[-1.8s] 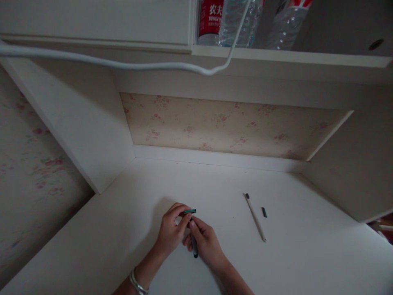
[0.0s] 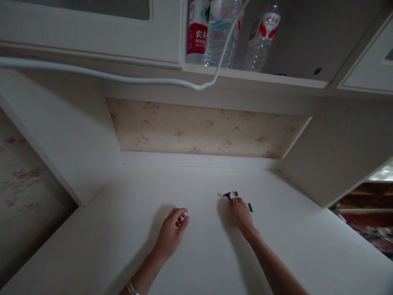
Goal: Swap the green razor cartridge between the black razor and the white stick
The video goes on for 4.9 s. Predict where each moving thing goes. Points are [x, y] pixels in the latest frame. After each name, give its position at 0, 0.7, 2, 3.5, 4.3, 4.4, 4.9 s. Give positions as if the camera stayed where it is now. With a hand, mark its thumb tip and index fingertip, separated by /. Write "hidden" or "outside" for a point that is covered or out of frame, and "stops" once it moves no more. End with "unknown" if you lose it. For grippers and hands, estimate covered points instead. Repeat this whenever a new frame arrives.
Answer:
left hand: [188, 217]/[189, 212] [188, 217]/[189, 213] [183, 237]/[194, 224] [183, 242]/[189, 239] stops
right hand: [231, 201]/[230, 202] [235, 200]/[236, 202] [190, 235]/[181, 236] [189, 240]/[184, 249] stops

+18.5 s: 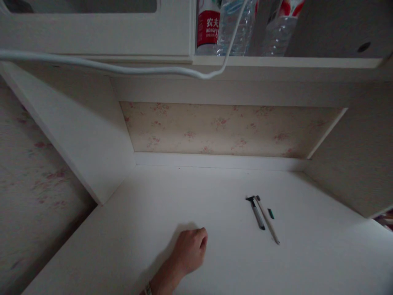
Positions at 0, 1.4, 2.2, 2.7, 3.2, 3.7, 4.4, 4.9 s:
black and gray razor: [256, 213] [256, 213] [250, 205] [207, 210] [179, 195] [156, 190] [154, 192] [153, 190]
white toothbrush-like stick: [267, 220] [267, 220] [267, 220] [267, 220] [267, 220] [265, 219] [171, 197] [159, 189]
left hand: [203, 242]/[205, 245] [203, 241]/[205, 245] [204, 240]/[207, 244] [206, 226]/[208, 234] [177, 203]/[179, 210] [153, 195]/[153, 200] stops

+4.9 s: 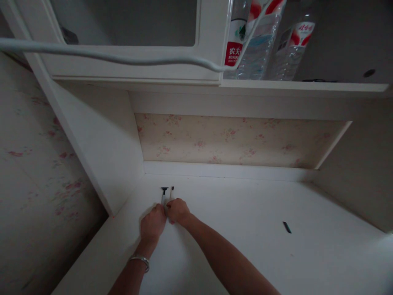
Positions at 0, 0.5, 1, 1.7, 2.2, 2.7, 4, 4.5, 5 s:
green razor cartridge: [287, 227] [287, 227] [287, 227] [278, 219] [201, 203] [178, 198] stops
left hand: [161, 208]/[160, 213] [161, 206]/[159, 211] [162, 205]/[159, 211] [162, 206]/[159, 212] [162, 207]/[160, 212] [166, 207]/[161, 211] [162, 205]/[159, 210] [159, 206]/[158, 211] [224, 233]/[219, 240]
right hand: [166, 215]/[170, 213] [181, 209]/[178, 204] [274, 214]/[266, 208] [281, 225]/[271, 212] [204, 208]/[202, 201] [181, 202]/[181, 195] [170, 234]/[165, 221] [203, 265]/[197, 272] [217, 247]/[216, 267]

